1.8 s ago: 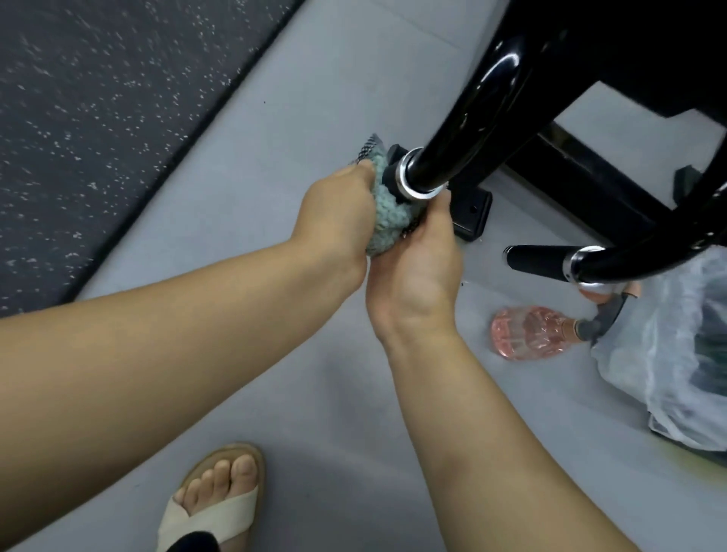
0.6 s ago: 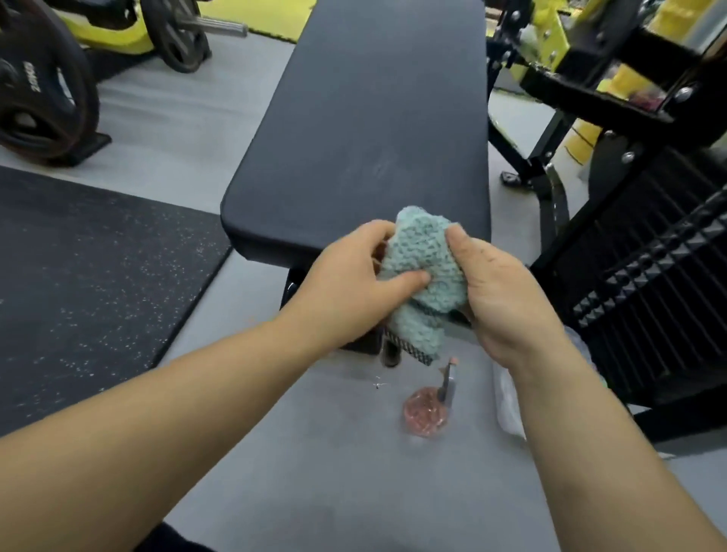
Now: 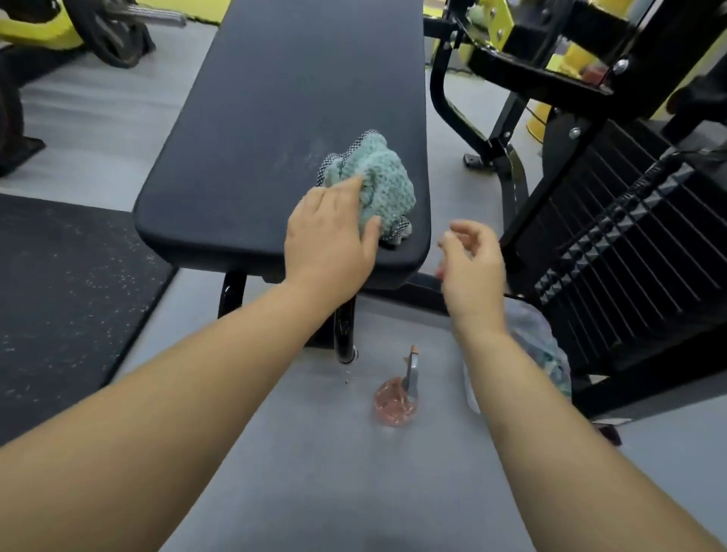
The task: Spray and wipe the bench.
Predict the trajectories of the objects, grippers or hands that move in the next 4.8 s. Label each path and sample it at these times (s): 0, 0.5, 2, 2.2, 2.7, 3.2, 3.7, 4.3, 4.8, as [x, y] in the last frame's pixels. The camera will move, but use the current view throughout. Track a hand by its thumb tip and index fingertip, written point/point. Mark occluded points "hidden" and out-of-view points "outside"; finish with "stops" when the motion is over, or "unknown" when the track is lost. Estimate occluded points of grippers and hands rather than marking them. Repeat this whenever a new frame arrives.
teal cleaning cloth: [370, 188] [367, 188] [356, 158] stops
pink spray bottle: [396, 397] [396, 395] [241, 9] outside outside [269, 78] [337, 74] [310, 40] [351, 12]
left hand: [374, 215]/[352, 178] [371, 229]/[356, 205] outside outside outside [174, 0]/[182, 27] [220, 35]/[224, 47] [235, 15]/[240, 31] outside
right hand: [443, 237]/[447, 227] [406, 377]/[407, 375] outside outside outside outside outside/[322, 10] outside outside

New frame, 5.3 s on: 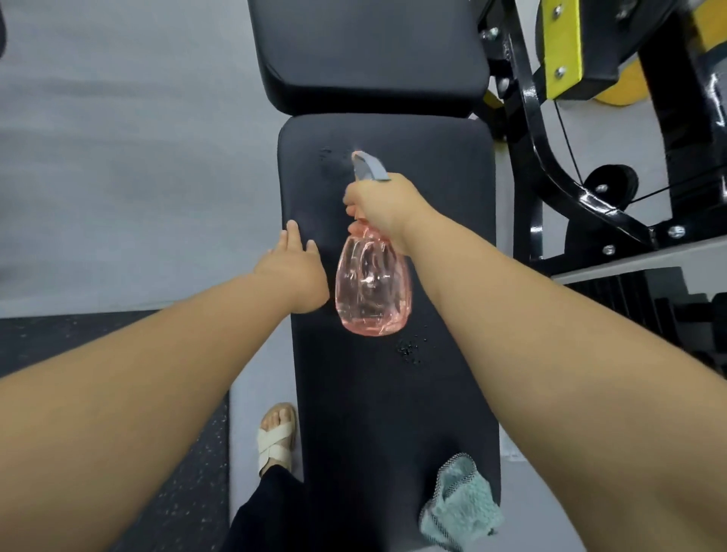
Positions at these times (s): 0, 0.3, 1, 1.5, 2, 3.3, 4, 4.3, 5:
teal cleaning cloth: [460, 503] [460, 503] [460, 503] [460, 503] hidden outside outside outside outside
pink spray bottle: [371, 267] [460, 251] [471, 442] [500, 475] outside outside outside outside outside
left hand: [311, 277]/[307, 230] [336, 275]/[313, 230] [363, 399]/[351, 357] [350, 473]/[338, 431] [318, 522]/[316, 482] [406, 540]/[411, 515] outside outside outside
right hand: [351, 199]/[350, 199] [445, 185]/[448, 189] [436, 371]/[433, 367] [491, 391]/[488, 389] [408, 503]/[404, 495] outside outside outside outside

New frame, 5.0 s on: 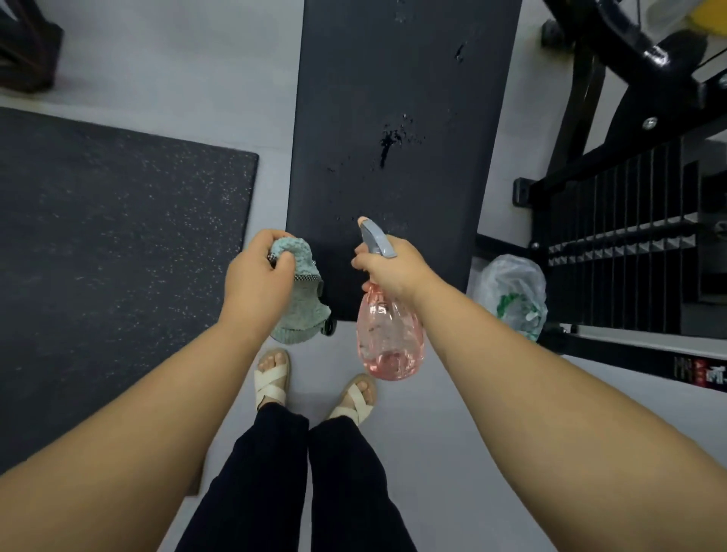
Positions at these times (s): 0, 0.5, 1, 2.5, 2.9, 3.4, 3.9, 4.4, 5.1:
teal cleaning cloth: [299, 291] [297, 99] outside outside outside outside outside outside outside
pink spray bottle: [389, 321] [409, 172] outside outside outside outside outside stops
left hand: [279, 252]/[296, 242] [295, 13]/[309, 30] outside outside outside outside outside outside outside
right hand: [356, 259]/[355, 256] [375, 99]/[378, 102] outside outside outside outside outside outside outside/[449, 10]

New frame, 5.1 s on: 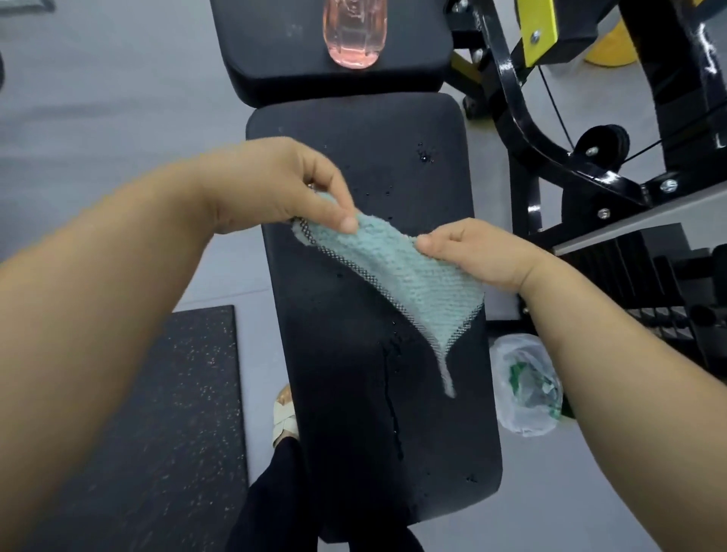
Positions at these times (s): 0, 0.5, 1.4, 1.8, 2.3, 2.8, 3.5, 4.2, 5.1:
teal cleaning cloth: [407, 271] [381, 251] [397, 249] [392, 236] [360, 140] [377, 129] [331, 122] [363, 177] [434, 120]
left hand: [373, 249]/[357, 228] [331, 254]/[352, 231] [402, 274]/[390, 224] [395, 242]/[389, 237] [297, 203]/[270, 175] [290, 210]/[258, 165] [290, 211]/[256, 166] [351, 221]/[324, 139] [365, 232]/[340, 147]
right hand: [406, 235]/[424, 272] [416, 233]/[430, 233] [396, 261]/[385, 239] [371, 230]/[371, 225] [356, 143]/[368, 112] [376, 139]/[374, 118] [305, 96]/[306, 84] [368, 194]/[353, 169] [422, 113]/[430, 85]

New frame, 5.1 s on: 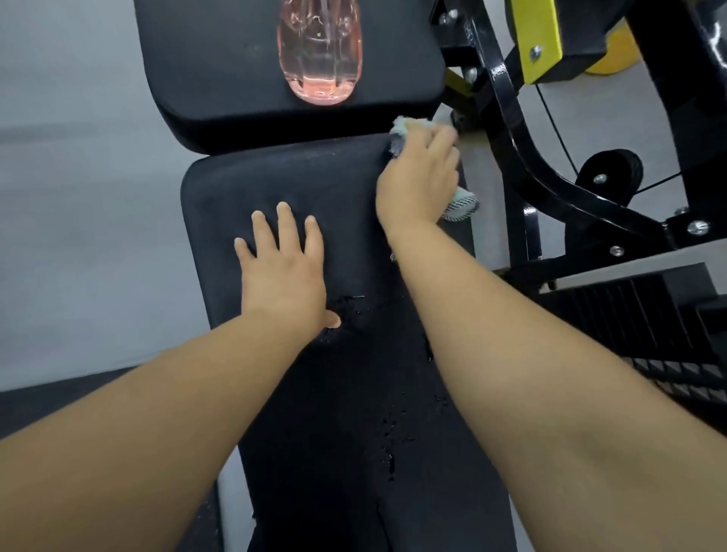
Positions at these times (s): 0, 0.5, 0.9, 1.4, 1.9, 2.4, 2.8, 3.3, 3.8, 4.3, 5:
teal cleaning cloth: [426, 165] [404, 174] [348, 208] [289, 235] [407, 279] [442, 339] [443, 349] [447, 301] [442, 273] [419, 275] [296, 325]
left hand: [344, 310]/[308, 206] [345, 309]/[307, 206] [219, 291]/[195, 232] [217, 352]/[219, 284] [256, 345]/[254, 298] [345, 361]/[289, 293] [356, 373]/[293, 291] [353, 372]/[293, 292] [353, 372]/[294, 293] [352, 375]/[298, 295] [226, 420]/[234, 362]
right hand: [411, 158]/[419, 122] [394, 179]/[393, 135] [356, 222]/[328, 179] [299, 246]/[255, 211] [407, 295]/[391, 249] [445, 348]/[418, 313] [440, 367]/[430, 318] [416, 310]/[437, 270] [417, 261]/[416, 226] [385, 256]/[392, 220] [260, 322]/[253, 283]

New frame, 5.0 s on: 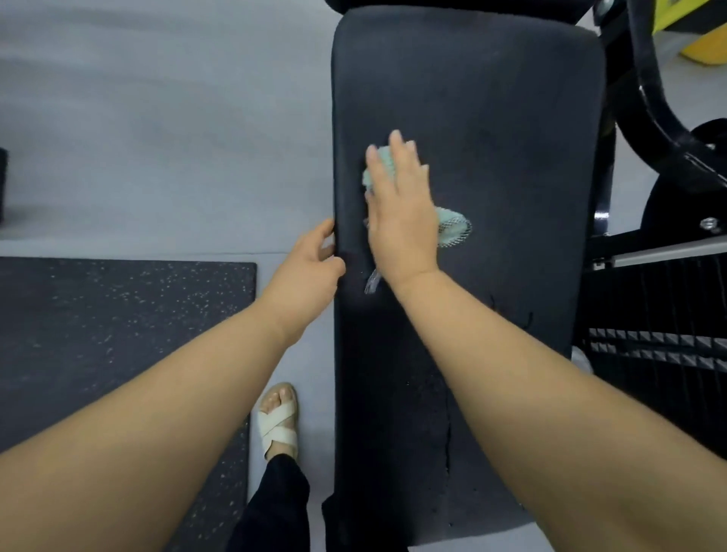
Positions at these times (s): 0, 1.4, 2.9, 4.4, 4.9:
teal cleaning cloth: [409, 199] [539, 349] [441, 403] [478, 397] [480, 386]
left hand: [339, 265]/[351, 217] [413, 355]/[418, 301] [375, 393]/[382, 345] [364, 451]/[363, 402] [369, 461]/[360, 401]
right hand: [378, 188]/[377, 149] [534, 353]/[527, 312] [433, 408]/[407, 379] [460, 367]/[476, 337] [458, 364]/[461, 329]

